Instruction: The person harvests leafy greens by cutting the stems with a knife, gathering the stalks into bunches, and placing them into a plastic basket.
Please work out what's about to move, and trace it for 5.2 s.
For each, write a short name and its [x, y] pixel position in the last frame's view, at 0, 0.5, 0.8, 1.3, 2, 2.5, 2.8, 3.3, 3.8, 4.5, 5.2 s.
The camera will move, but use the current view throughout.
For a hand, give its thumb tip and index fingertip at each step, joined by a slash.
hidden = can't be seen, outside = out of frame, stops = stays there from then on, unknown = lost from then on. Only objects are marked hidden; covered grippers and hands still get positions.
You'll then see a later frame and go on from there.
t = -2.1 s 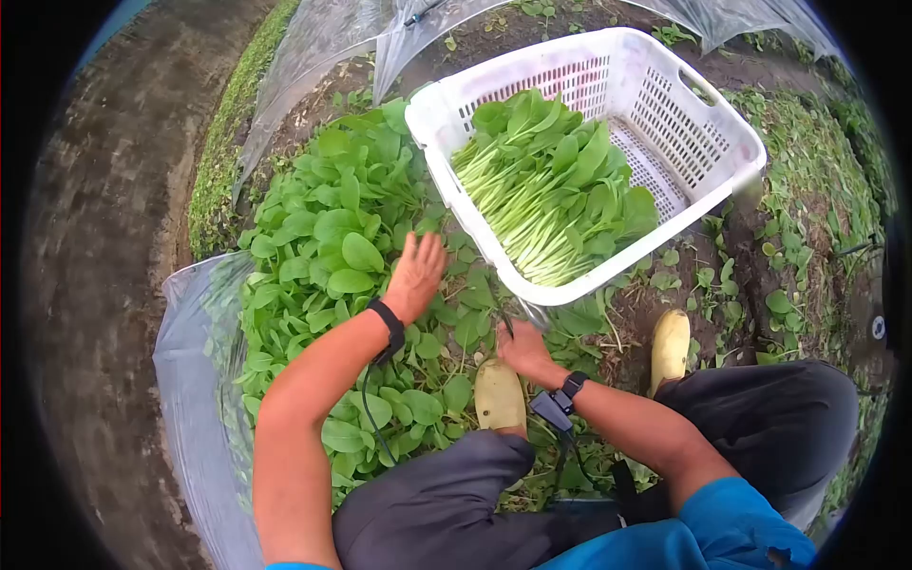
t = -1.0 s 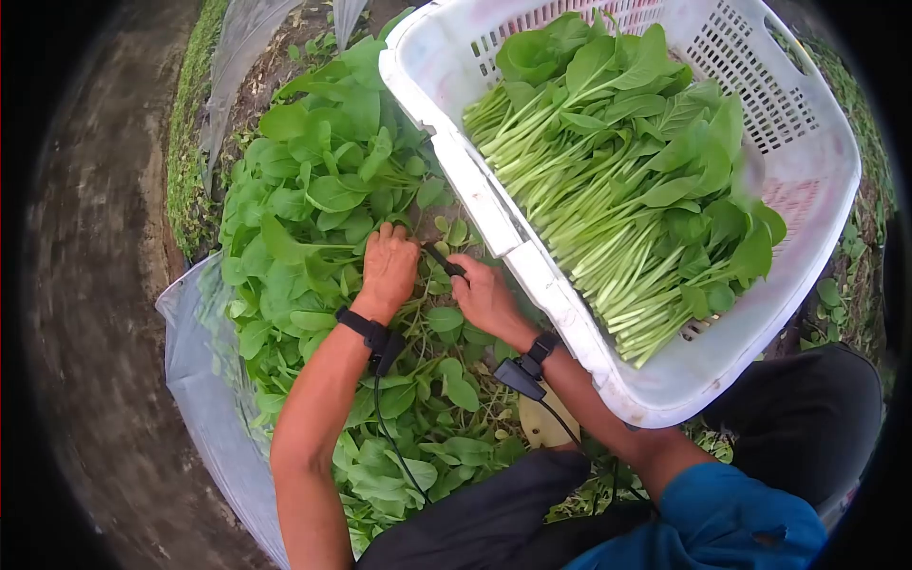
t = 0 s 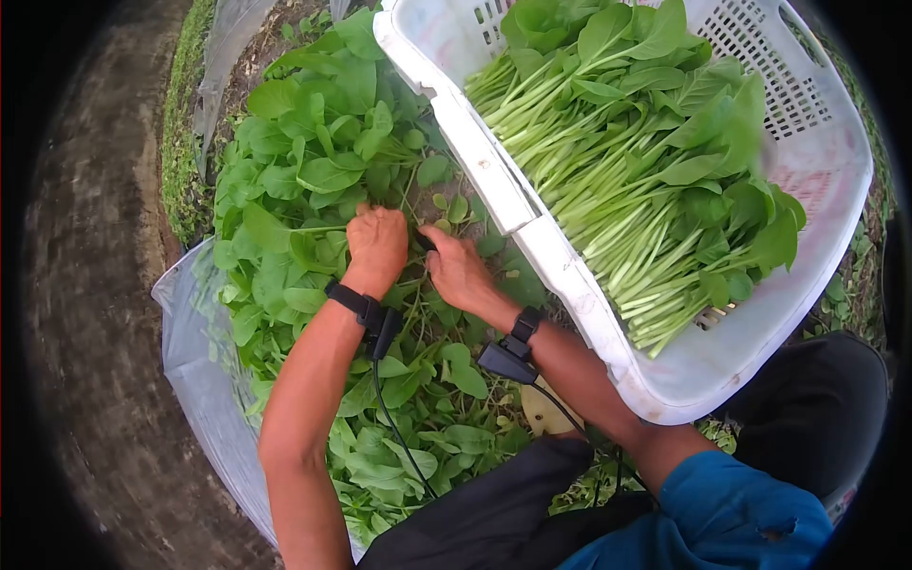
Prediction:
black-handled knife: [420, 237] [457, 251] [442, 283] [422, 274] [434, 309] [427, 323] [452, 290] [484, 273] [464, 345] [447, 392] [468, 366]
bunch of leafy green stalks: [311, 231] [331, 241] [349, 290] [349, 279] [349, 305] [353, 319] [343, 314] [354, 386] [362, 364] [354, 385] [360, 402]
left hand: [388, 236]/[386, 227] [401, 241]/[382, 227] [426, 264]/[409, 261] [409, 275]/[395, 261] [411, 331]/[394, 311] [406, 333]/[394, 311] [401, 322]/[396, 304] [449, 367]/[449, 345] [428, 361]/[414, 342] [405, 381]/[394, 372] [410, 387]/[405, 374]
right hand: [434, 253]/[427, 228] [479, 274]/[469, 248] [462, 293]/[455, 274] [438, 284]/[428, 272] [452, 313]/[442, 301] [447, 332]/[437, 321] [464, 306]/[461, 303] [486, 300]/[491, 288] [477, 358]/[462, 337] [468, 403]/[445, 393] [489, 372]/[475, 360]

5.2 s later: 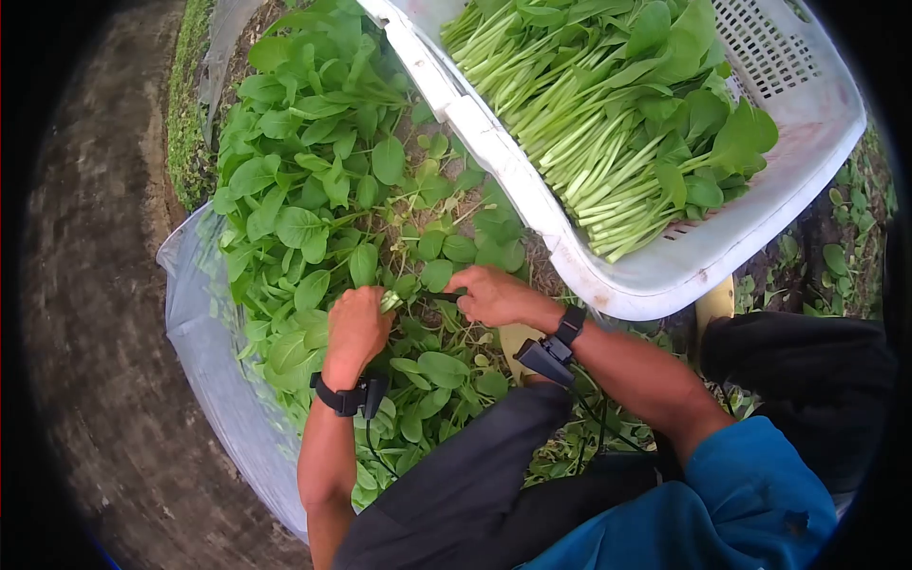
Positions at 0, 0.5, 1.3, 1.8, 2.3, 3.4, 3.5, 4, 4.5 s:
black-handled knife: [443, 296] [451, 313] [463, 338] [470, 343] [477, 348] [480, 224] [489, 220] [432, 335] [436, 344]
bunch of leafy green stalks: [336, 328] [385, 349] [392, 367] [369, 353] [391, 377] [332, 374] [332, 374] [365, 358] [340, 374]
left hand: [385, 315]/[382, 302] [444, 334]/[440, 311] [449, 357]/[433, 346] [397, 337]/[393, 334] [454, 372]/[440, 364] [341, 344]/[340, 343] [345, 347]/[339, 339] [408, 343]/[401, 333] [393, 359]/[383, 347]
right hand: [464, 301]/[451, 291] [491, 282]/[482, 277] [482, 343]/[469, 339] [507, 340]/[499, 334] [495, 353]/[489, 351] [485, 236]/[483, 219] [491, 253]/[488, 229] [447, 345]/[432, 331] [453, 346]/[442, 334]

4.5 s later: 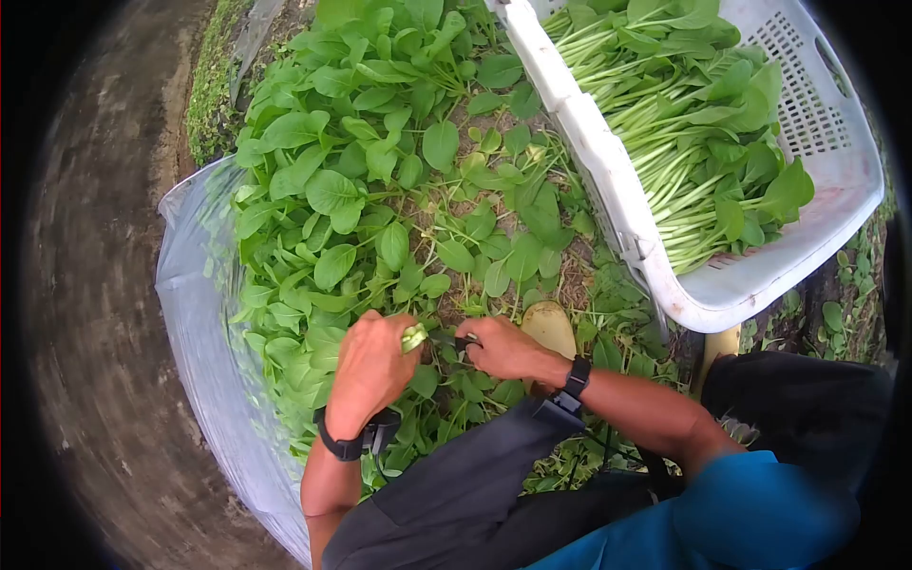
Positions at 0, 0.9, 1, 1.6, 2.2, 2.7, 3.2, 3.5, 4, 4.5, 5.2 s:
black-handled knife: [456, 341] [448, 304] [453, 299] [434, 287] [429, 282] [425, 278] [419, 336] [414, 335] [449, 357] [445, 367] [443, 341]
bunch of leafy green stalks: [356, 356] [337, 320] [335, 321] [337, 330] [351, 325] [343, 362] [373, 352] [374, 350] [401, 367] [400, 384] [363, 374]
left hand: [418, 348]/[408, 334] [375, 302]/[376, 299] [374, 304]/[377, 295] [397, 314]/[391, 298] [378, 308]/[373, 295] [367, 351]/[367, 339] [398, 349]/[389, 337] [407, 352]/[397, 338] [432, 360]/[425, 348] [431, 382]/[417, 373] [386, 371]/[386, 348]
right hand: [474, 344]/[462, 331] [463, 316]/[451, 306] [467, 313]/[461, 298] [447, 305]/[445, 293] [445, 315]/[447, 314] [430, 281]/[421, 271] [437, 345]/[426, 339] [438, 349]/[431, 345] [468, 364]/[451, 357] [463, 371]/[448, 365] [460, 354]/[449, 349]

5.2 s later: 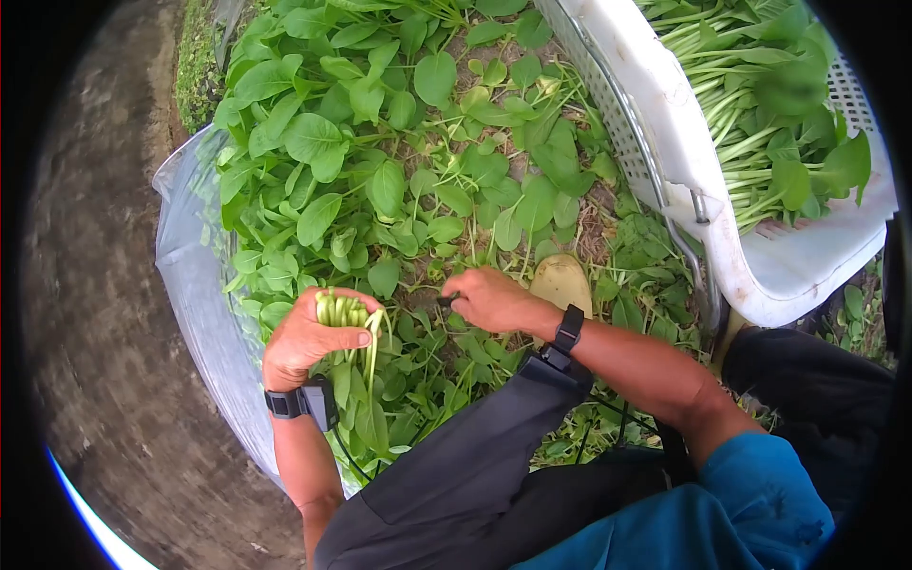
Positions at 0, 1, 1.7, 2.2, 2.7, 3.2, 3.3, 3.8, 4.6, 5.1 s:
black-handled knife: [446, 299] [482, 351] [433, 326] [404, 311] [429, 269] [447, 233] [441, 230] [454, 207] [466, 183] [460, 202]
bunch of leafy green stalks: [353, 346] [438, 380] [339, 358] [365, 337] [365, 321] [394, 290] [398, 291] [390, 266] [389, 253] [353, 260]
left hand: [378, 342]/[378, 314] [468, 374]/[458, 360] [358, 342]/[363, 322] [383, 325]/[379, 320] [385, 306]/[384, 287] [417, 256]/[404, 223] [424, 256]/[413, 225] [420, 226]/[398, 200] [411, 226]/[400, 202] [387, 243]/[378, 211]
right hand: [465, 314]/[453, 308] [504, 352]/[489, 349] [463, 333]/[448, 333] [421, 321]/[407, 312] [405, 308]/[409, 311] [421, 285]/[426, 284] [417, 282]/[424, 278] [428, 260]/[435, 254] [439, 227]/[443, 228] [454, 234]/[455, 237]

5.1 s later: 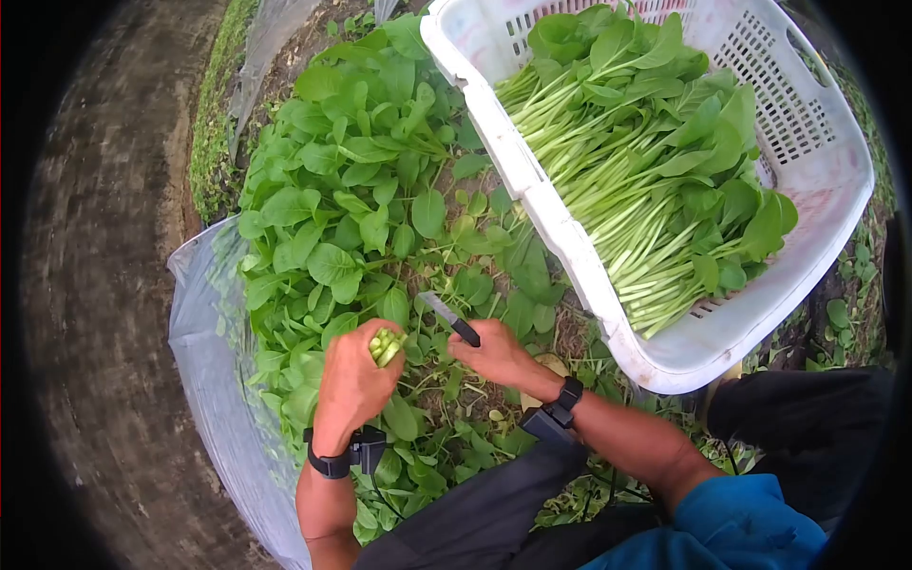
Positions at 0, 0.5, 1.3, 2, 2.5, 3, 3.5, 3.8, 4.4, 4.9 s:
black-handled knife: [455, 321] [420, 272] [407, 291] [454, 303] [484, 319] [484, 274] [427, 319] [428, 323] [447, 347] [428, 322]
bunch of leafy green stalks: [373, 370] [338, 310] [342, 326] [328, 349] [342, 373] [381, 389] [397, 387] [392, 388] [349, 364] [336, 358]
left hand: [399, 358]/[391, 333] [356, 293]/[354, 285] [376, 306]/[361, 299] [346, 328]/[337, 311] [357, 345]/[344, 323] [408, 374]/[400, 337] [419, 372]/[410, 323] [412, 379]/[414, 352] [360, 355]/[354, 334] [356, 347]/[353, 338]
right hand: [451, 347]/[452, 348] [427, 281]/[422, 264] [418, 300]/[411, 286] [427, 335]/[431, 309] [462, 361]/[464, 331] [451, 306]/[452, 297] [423, 356]/[424, 347] [423, 358]/[421, 352] [465, 361]/[449, 348] [421, 346]/[412, 341]

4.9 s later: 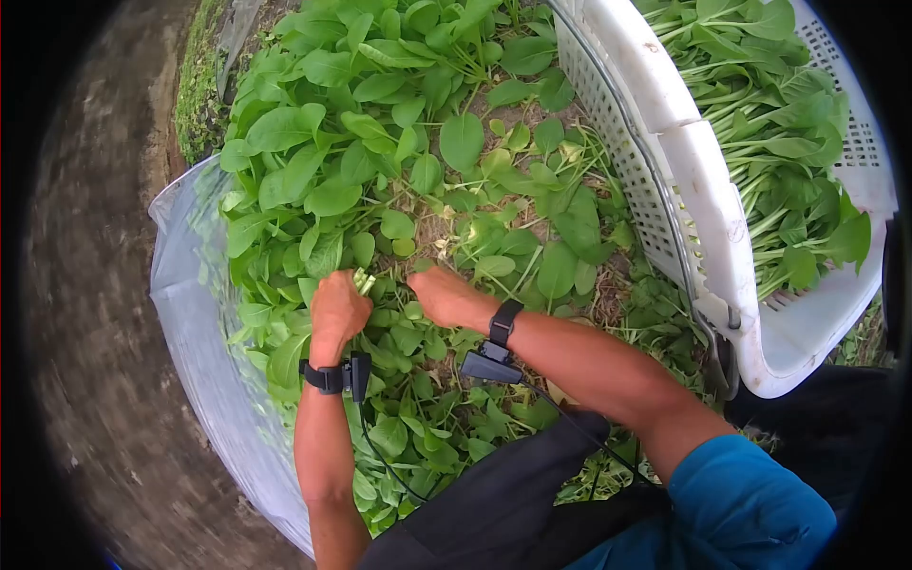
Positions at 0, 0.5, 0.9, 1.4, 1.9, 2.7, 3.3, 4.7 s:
black-handled knife: [456, 275] [435, 237] [454, 255] [453, 315] [417, 288] [475, 270] [451, 297] [488, 388]
bunch of leafy green stalks: [333, 313] [372, 355] [390, 376] [383, 367] [322, 307] [331, 365] [404, 373] [345, 407]
left hand: [357, 299]/[353, 288] [388, 335]/[377, 318] [410, 355]/[401, 312] [399, 355]/[396, 333] [341, 299]/[339, 286] [345, 348]/[339, 316] [430, 353]/[426, 317] [358, 400]/[357, 378]
right hand: [434, 300]/[423, 293] [422, 285]/[422, 274] [456, 295]/[454, 283] [478, 332]/[474, 321] [440, 304]/[433, 295] [473, 329]/[463, 294] [474, 333]/[475, 326] [506, 386]/[492, 383]

